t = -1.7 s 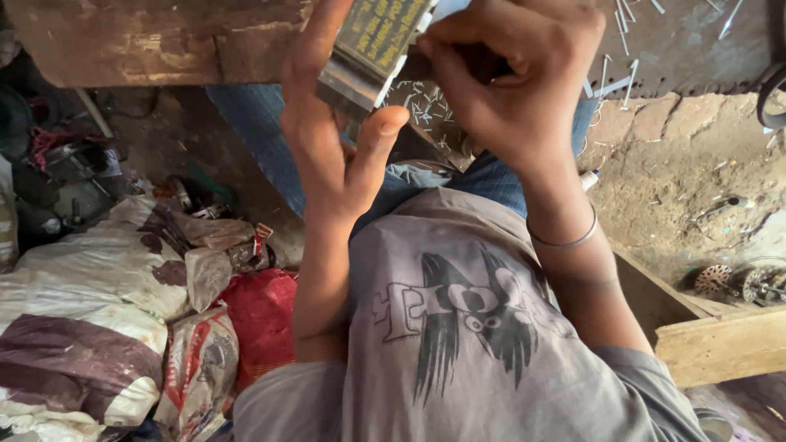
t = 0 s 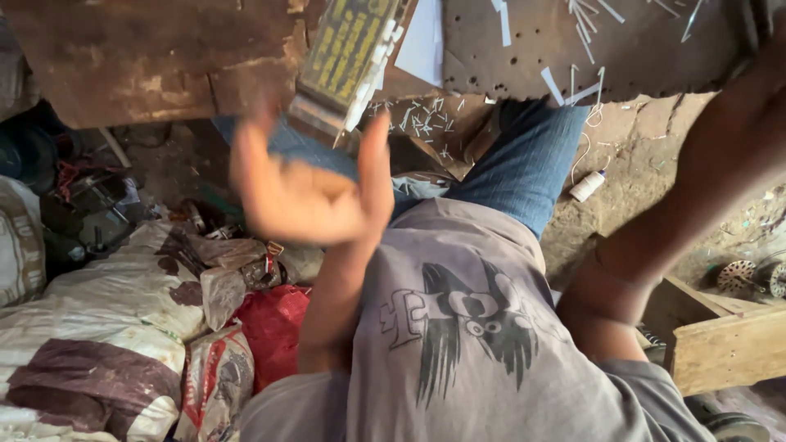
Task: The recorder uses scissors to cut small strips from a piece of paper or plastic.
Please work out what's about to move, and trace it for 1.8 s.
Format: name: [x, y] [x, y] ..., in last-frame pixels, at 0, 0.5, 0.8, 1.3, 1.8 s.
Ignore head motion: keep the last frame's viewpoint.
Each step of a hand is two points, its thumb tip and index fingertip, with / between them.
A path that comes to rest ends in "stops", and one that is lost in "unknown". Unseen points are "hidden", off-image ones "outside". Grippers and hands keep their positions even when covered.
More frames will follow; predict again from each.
large black scissors: [755, 34] [714, 112] [677, 139] [593, 141] [560, 140]
small white paper piece: hidden hidden hidden [622, 18] [575, 37]
right hand: [772, 45]/[761, 25] [635, 156]/[706, 115] [587, 167]/[602, 164] [561, 233]/[606, 133] [530, 234]/[580, 129]

